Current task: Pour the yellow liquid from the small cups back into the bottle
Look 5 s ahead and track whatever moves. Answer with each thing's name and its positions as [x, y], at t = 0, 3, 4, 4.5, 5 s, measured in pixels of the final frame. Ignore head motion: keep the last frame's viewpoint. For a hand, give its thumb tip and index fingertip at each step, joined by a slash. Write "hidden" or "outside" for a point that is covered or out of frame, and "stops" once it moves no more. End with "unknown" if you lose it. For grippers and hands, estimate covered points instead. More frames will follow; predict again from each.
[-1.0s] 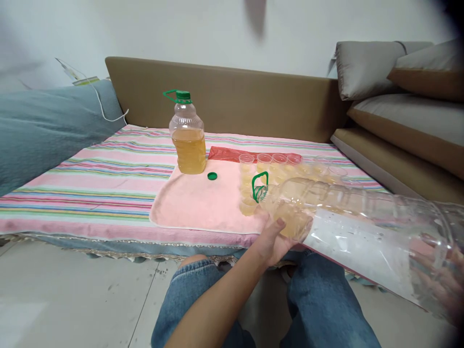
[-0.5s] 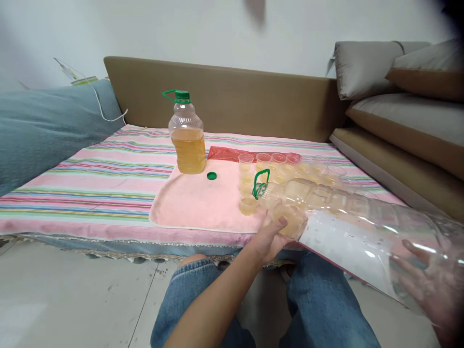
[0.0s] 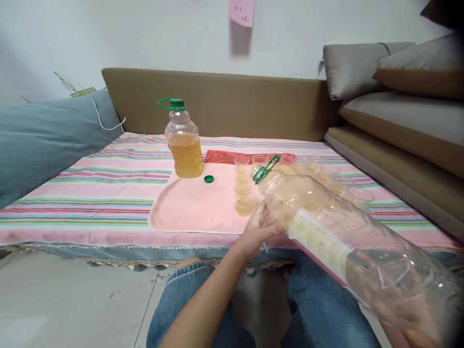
large clear plastic bottle with green handle and label, uncapped: [348, 246] [392, 216] [310, 160] [304, 159] [299, 157]
left hand: [289, 227]/[279, 196] [262, 197]/[248, 186] unknown
right hand: [402, 320]/[398, 256] [393, 238]/[404, 197] [298, 151]/[300, 135] [288, 151]/[292, 138] [284, 152]/[287, 136]

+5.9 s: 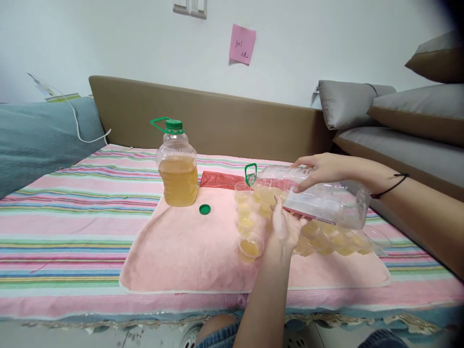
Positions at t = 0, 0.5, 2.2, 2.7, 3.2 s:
large clear plastic bottle with green handle and label, uncapped: [310, 196] [309, 195] [383, 218] outside outside
left hand: [276, 194]/[298, 190] [275, 194]/[295, 188] [348, 209]/[306, 200] [434, 280]/[358, 247] [382, 269]/[414, 275]
right hand: [296, 189]/[291, 169] [293, 188]/[289, 169] [375, 198]/[363, 173] unknown

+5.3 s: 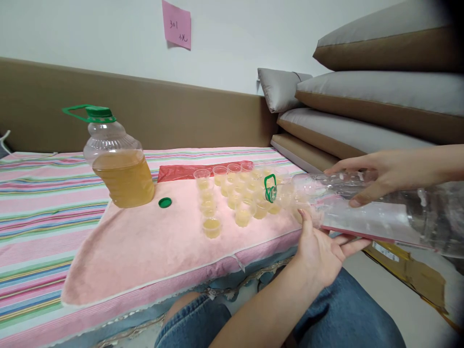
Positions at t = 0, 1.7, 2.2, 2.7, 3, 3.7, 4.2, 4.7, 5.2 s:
large clear plastic bottle with green handle and label, uncapped: [366, 208] [390, 215] [392, 203] [387, 192] [386, 189] [381, 196] [367, 189] [353, 177] [343, 171]
left hand: [297, 209]/[341, 204] [316, 205]/[359, 205] [314, 201]/[358, 197] [310, 198]/[353, 191] [311, 197]/[355, 189] [311, 187]/[348, 190] [308, 188]/[336, 186] [302, 182]/[328, 179] [314, 192]/[329, 194]
right hand: [348, 202]/[325, 179] [368, 205]/[354, 181] [362, 194]/[344, 176] [353, 185]/[336, 170] [351, 183]/[336, 168] [360, 187]/[344, 166] [343, 180]/[331, 162] [330, 174]/[319, 156] [328, 176]/[312, 154]

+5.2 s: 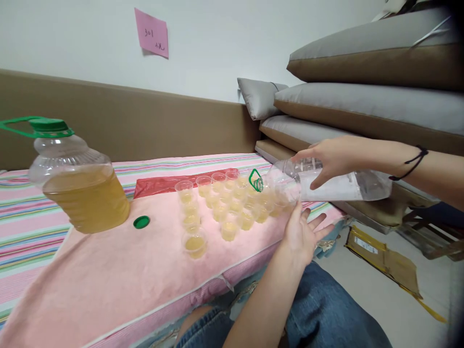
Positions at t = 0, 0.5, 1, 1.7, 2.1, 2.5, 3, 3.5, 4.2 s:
large clear plastic bottle with green handle and label, uncapped: [323, 180] [304, 165] [297, 156] [284, 148] [274, 146] [267, 147] [266, 149] [277, 138] [322, 187]
left hand: [297, 202]/[312, 203] [306, 225]/[309, 226] [298, 252]/[294, 246] [287, 247]/[285, 244] [280, 244]/[280, 241] [274, 239]/[276, 238] [270, 236]/[273, 235] [271, 237]/[274, 235] [279, 253]/[288, 253]
right hand: [309, 185]/[293, 162] [301, 182]/[279, 162] [296, 173]/[273, 166] [285, 156]/[265, 171] [273, 153]/[258, 170] [267, 157]/[255, 173] [264, 158]/[254, 173] [276, 144]/[261, 162] [323, 195]/[316, 162]

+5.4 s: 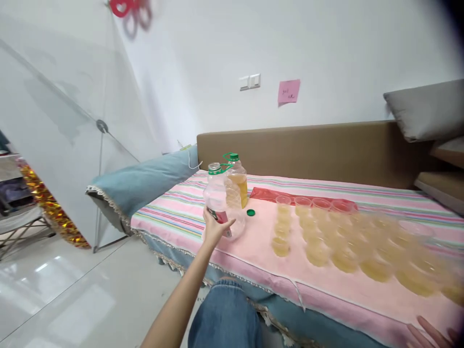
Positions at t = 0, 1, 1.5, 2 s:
left hand: [234, 218]/[210, 202] [233, 221]/[220, 212] [233, 217]/[208, 199] [243, 216]/[213, 205]

